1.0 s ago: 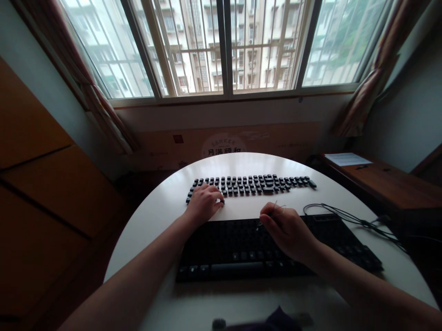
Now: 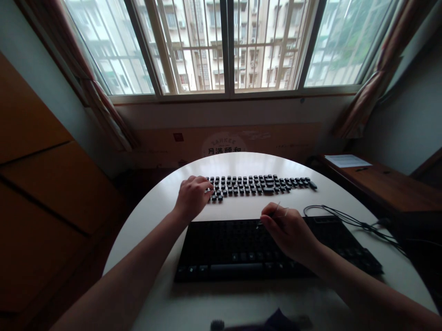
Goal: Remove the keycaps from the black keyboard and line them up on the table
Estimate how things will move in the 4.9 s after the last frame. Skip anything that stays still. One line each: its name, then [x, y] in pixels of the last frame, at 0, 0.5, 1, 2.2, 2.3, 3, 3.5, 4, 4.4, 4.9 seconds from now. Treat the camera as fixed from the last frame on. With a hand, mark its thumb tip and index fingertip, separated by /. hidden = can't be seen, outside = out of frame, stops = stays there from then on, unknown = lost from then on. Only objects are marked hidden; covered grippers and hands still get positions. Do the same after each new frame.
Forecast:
wire keycap puller: [271, 216] [261, 229] [252, 236] [252, 243] [251, 244] [270, 224] [271, 227] [266, 228] [256, 220] hidden
black keycap: hidden hidden hidden hidden hidden [247, 216] [248, 213] [252, 217] [249, 211] [230, 201]
left hand: [211, 190]/[212, 190] [241, 215]/[240, 211] [248, 223]/[249, 221] [249, 223]/[248, 220] [249, 223]/[248, 220] [249, 211]/[252, 216] [249, 215]/[251, 218] [249, 221]/[252, 222] [242, 213]/[244, 221] [195, 178]/[195, 192]
right hand: [260, 218]/[264, 225] [257, 231]/[258, 239] [245, 238]/[247, 247] [244, 250]/[247, 256] [245, 248]/[247, 255] [265, 222]/[260, 226] [268, 227]/[260, 230] [262, 223]/[248, 215] [246, 218]/[241, 213] [228, 203]/[226, 201]

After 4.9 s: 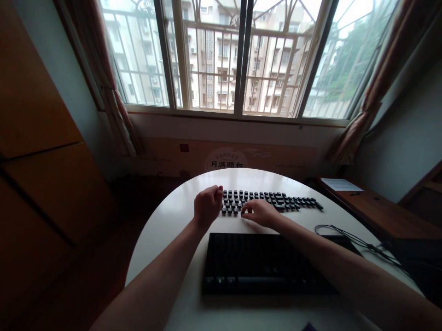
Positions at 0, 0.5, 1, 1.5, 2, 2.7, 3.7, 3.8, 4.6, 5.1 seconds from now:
wire keycap puller: hidden hidden hidden hidden [298, 218] [286, 238] [284, 256] [289, 249] [292, 254] [301, 232]
black keycap: hidden hidden hidden hidden hidden hidden hidden hidden [269, 233] [261, 220]
left hand: [220, 188]/[218, 201] [225, 190]/[220, 202] [225, 190]/[221, 203] [226, 191]/[222, 202] [238, 199]/[230, 209] [259, 230]/[249, 237] [261, 245]/[253, 246] [261, 245]/[253, 245] [270, 236]/[263, 239] [264, 222]/[258, 226]
right hand: [245, 216]/[243, 214] [244, 213]/[242, 210] [244, 212]/[242, 212] [244, 203]/[242, 202] [298, 198]/[284, 213] [281, 244]/[280, 251] [276, 267]/[279, 268] [281, 252]/[282, 258] [284, 257]/[284, 258] [292, 234]/[294, 238]

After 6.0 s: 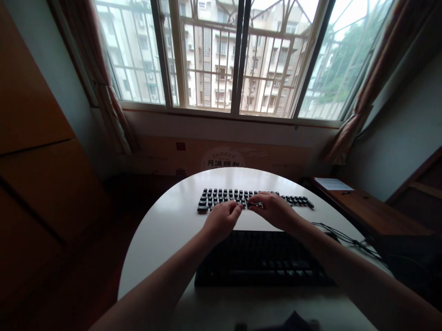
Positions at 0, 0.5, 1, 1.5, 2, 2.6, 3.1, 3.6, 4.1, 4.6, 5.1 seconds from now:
wire keycap puller: [261, 209] hidden hidden hidden hidden [268, 209] [279, 238] [278, 238] [278, 240] [277, 252] [281, 249]
left hand: [243, 208]/[240, 219] [242, 239]/[234, 242] [243, 240]/[235, 244] [243, 240]/[235, 244] [243, 240]/[235, 244] [244, 240]/[236, 244] [253, 246]/[244, 248] [252, 254]/[242, 250] stops
right hand: [250, 209]/[247, 207] [245, 215]/[242, 213] [245, 213]/[242, 212] [245, 212]/[241, 209] [245, 212]/[241, 209] [268, 197]/[256, 207] [277, 239]/[274, 240] [275, 235]/[275, 247] [274, 241]/[275, 251] [271, 261]/[275, 264] [276, 253]/[277, 261]

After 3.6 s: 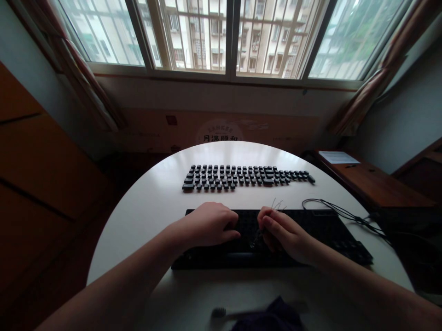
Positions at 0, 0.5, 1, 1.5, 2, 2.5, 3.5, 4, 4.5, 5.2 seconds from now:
wire keycap puller: [266, 222] [266, 224] [264, 237] [268, 235] [276, 231] [270, 242] [282, 225] [271, 229] hidden hidden
black keycap: hidden hidden hidden hidden [249, 242] [245, 216] [249, 217] [250, 218] [248, 196] [240, 191]
left hand: [236, 237]/[226, 234] [236, 237]/[226, 233] [236, 237]/[225, 233] [236, 237]/[225, 233] [236, 237]/[225, 234] [242, 217]/[240, 224] [252, 224]/[242, 220] [255, 224]/[246, 220] [239, 205]/[231, 216] [235, 224]/[227, 230]
right hand: [262, 219]/[263, 230] [260, 226]/[262, 235] [255, 248]/[260, 250] [261, 241]/[263, 248] [273, 231]/[268, 238] [259, 251]/[261, 249] [272, 220]/[272, 227] [258, 227]/[254, 218] [250, 200]/[250, 197] [244, 191]/[241, 188]

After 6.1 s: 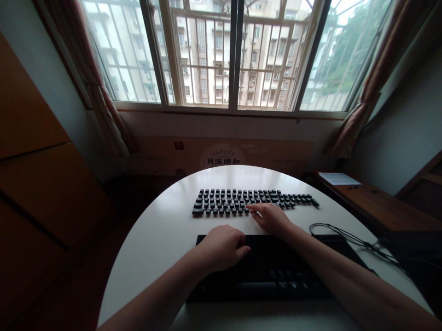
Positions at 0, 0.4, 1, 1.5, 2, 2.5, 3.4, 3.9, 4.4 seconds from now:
wire keycap puller: hidden hidden [298, 204] [295, 250] [290, 249] [290, 261] [302, 258] [301, 265] [299, 269]
black keycap: hidden hidden hidden hidden hidden hidden [276, 259] [269, 251] [266, 248]
left hand: [249, 250]/[240, 256] [248, 250]/[240, 255] [250, 248]/[241, 253] [261, 262]/[265, 241] [263, 265]/[267, 240] [262, 265]/[266, 240] [263, 265]/[267, 240] [271, 261]/[272, 249] [267, 255]/[265, 248]
right hand: [254, 213]/[246, 208] [254, 214]/[246, 211] [297, 194]/[281, 203] [291, 249]/[287, 253] [283, 249]/[284, 258] [279, 270]/[285, 273] [294, 263]/[293, 265] [292, 272]/[289, 269] [288, 276]/[287, 273]

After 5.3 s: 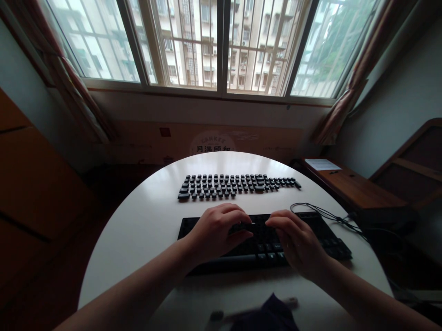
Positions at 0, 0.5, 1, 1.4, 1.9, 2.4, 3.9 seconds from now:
wire keycap puller: [283, 237] [276, 241] [273, 220] hidden hidden hidden [293, 214]
black keycap: [250, 227] [255, 233] [257, 216] [242, 196] stops
left hand: [253, 234]/[251, 226] [258, 242]/[255, 233] [241, 232]/[232, 232] [235, 238]/[226, 239] [235, 240]/[228, 240] [235, 239]/[227, 239] [238, 238]/[232, 239]
right hand: [277, 230]/[268, 229] [264, 240]/[258, 232] [262, 221]/[259, 217] [245, 200]/[243, 197] [244, 198]/[240, 193] [242, 195]/[240, 195] [290, 207]/[285, 216]

